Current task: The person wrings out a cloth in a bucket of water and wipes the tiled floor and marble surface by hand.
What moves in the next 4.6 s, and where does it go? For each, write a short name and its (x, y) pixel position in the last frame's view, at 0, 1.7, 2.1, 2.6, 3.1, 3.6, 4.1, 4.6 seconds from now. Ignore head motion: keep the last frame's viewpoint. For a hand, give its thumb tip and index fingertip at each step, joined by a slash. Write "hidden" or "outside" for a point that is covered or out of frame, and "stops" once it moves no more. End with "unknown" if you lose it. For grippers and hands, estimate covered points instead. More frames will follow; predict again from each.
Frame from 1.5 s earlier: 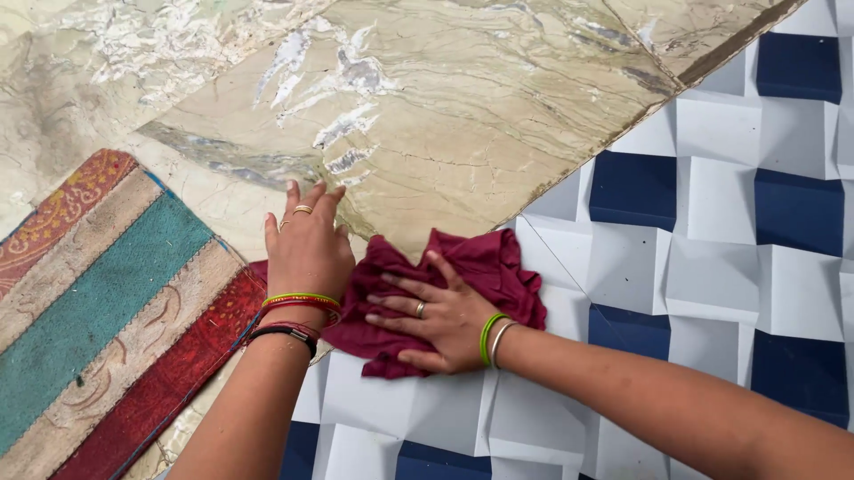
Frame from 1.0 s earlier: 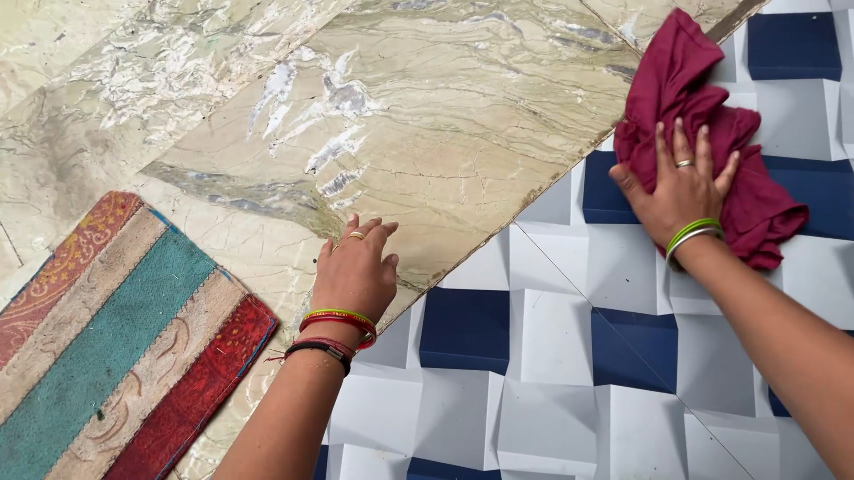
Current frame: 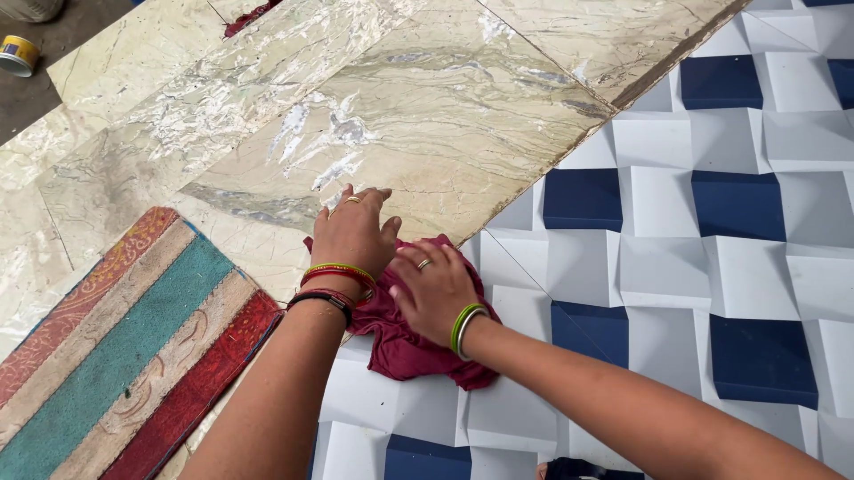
maroon cloth: (411, 320) hidden (613, 145) (377, 393) (340, 464) outside outside outside
left hand: (396, 222)/(384, 195) (429, 194)/(398, 132) (413, 224)/(397, 185) (264, 406)/(256, 376) outside outside outside outside

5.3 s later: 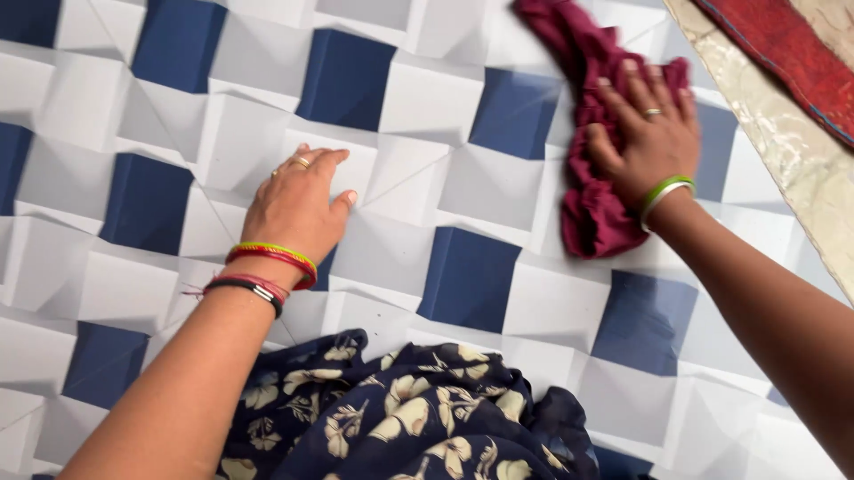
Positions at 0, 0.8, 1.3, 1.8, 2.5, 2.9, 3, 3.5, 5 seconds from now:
maroon cloth: (614, 133) (174, 290) outside outside outside outside outside outside outside
left hand: (347, 195)/(338, 155) (65, 327)/(25, 278) outside outside outside outside outside outside outside
right hand: (590, 129)/(598, 83) (140, 309)/(123, 269) outside unknown

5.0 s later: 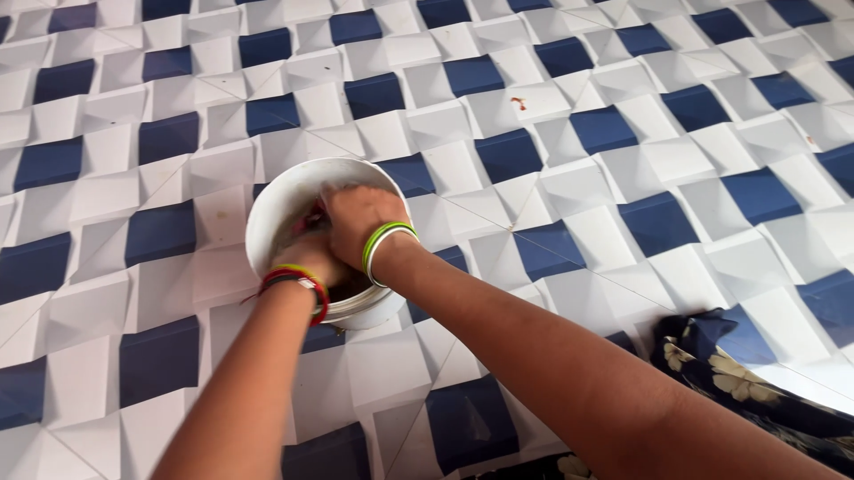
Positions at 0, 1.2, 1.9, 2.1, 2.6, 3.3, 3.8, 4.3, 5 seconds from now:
maroon cloth: (318, 220) (254, 219) (293, 275) (296, 233) (195, 156) (260, 165) (358, 133) (253, 179) (436, 139)
white plastic bucket: (334, 244) (334, 244) (334, 244) (334, 244) (334, 244) (334, 244) (334, 244) (217, 281) (171, 314)
left hand: (346, 252)/(343, 248) (321, 264)/(276, 174) (321, 253)/(313, 245) (309, 253)/(300, 243) (224, 151)/(215, 139) (282, 165)/(282, 153) (385, 153)/(372, 159) (271, 206)/(264, 206) (373, 141)/(344, 159)
right hand: (335, 224)/(330, 201) (257, 233)/(255, 143) (289, 230)/(268, 209) (318, 250)/(304, 221) (261, 315)/(256, 213) (263, 214)/(279, 184) (346, 171)/(379, 131) (233, 236)/(285, 183) (488, 112)/(505, 103)

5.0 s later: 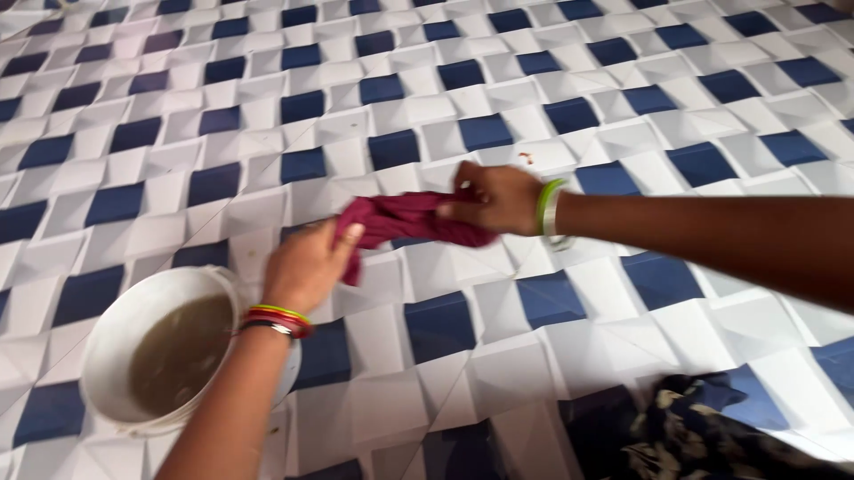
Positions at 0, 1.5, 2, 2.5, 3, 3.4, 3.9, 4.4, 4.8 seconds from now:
maroon cloth: (407, 224) (688, 98) (612, 202) (772, 197) (686, 170) (627, 151) (676, 236) (628, 237) (587, 238)
left hand: (357, 226)/(337, 235) (651, 51)/(630, 78) (586, 183)/(578, 178) (636, 177)/(633, 154) (627, 171)/(622, 139) (608, 144)/(602, 125) (580, 232)/(571, 210) (524, 252)/(517, 211) (513, 240)/(507, 198)
right hand: (443, 209)/(464, 196) (773, 60)/(764, 65) (580, 213)/(574, 183) (755, 183)/(774, 172) unknown

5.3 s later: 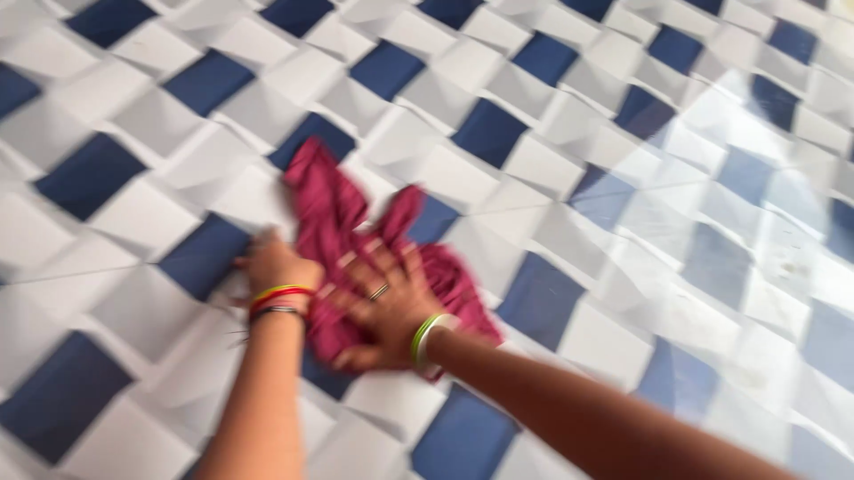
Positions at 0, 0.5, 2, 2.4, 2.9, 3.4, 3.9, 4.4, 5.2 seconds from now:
maroon cloth: (380, 267) (683, 278) outside outside outside outside outside outside outside
left hand: (321, 266)/(279, 226) (677, 287)/(658, 252) outside outside outside outside outside outside outside
right hand: (345, 365)/(334, 294) (691, 303)/(679, 261) outside outside outside outside outside outside outside

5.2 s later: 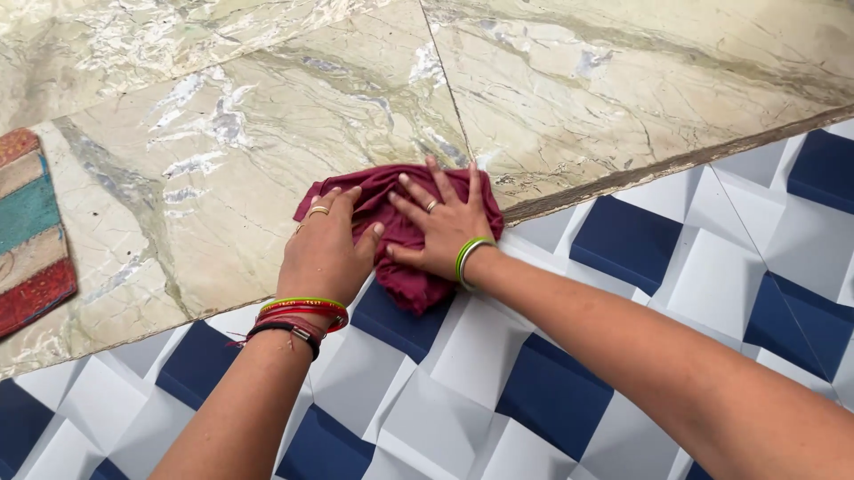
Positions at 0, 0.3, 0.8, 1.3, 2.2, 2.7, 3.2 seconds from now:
maroon cloth: (407, 229) (593, 140) (588, 65) (471, 75) outside (480, 287) (481, 307)
left hand: (377, 226)/(354, 190) (408, 200)/(388, 158) (420, 215)/(363, 122) (392, 223)/(358, 138) (507, 227)/(504, 169) (476, 225)/(464, 165) (479, 215)/(460, 155)
right hand: (397, 252)/(399, 192) (581, 152)/(608, 105) (530, 68)/(589, 32) (457, 84)/(475, 31) (843, 249)/outside (459, 337)/(458, 284) (480, 293)/(482, 257)

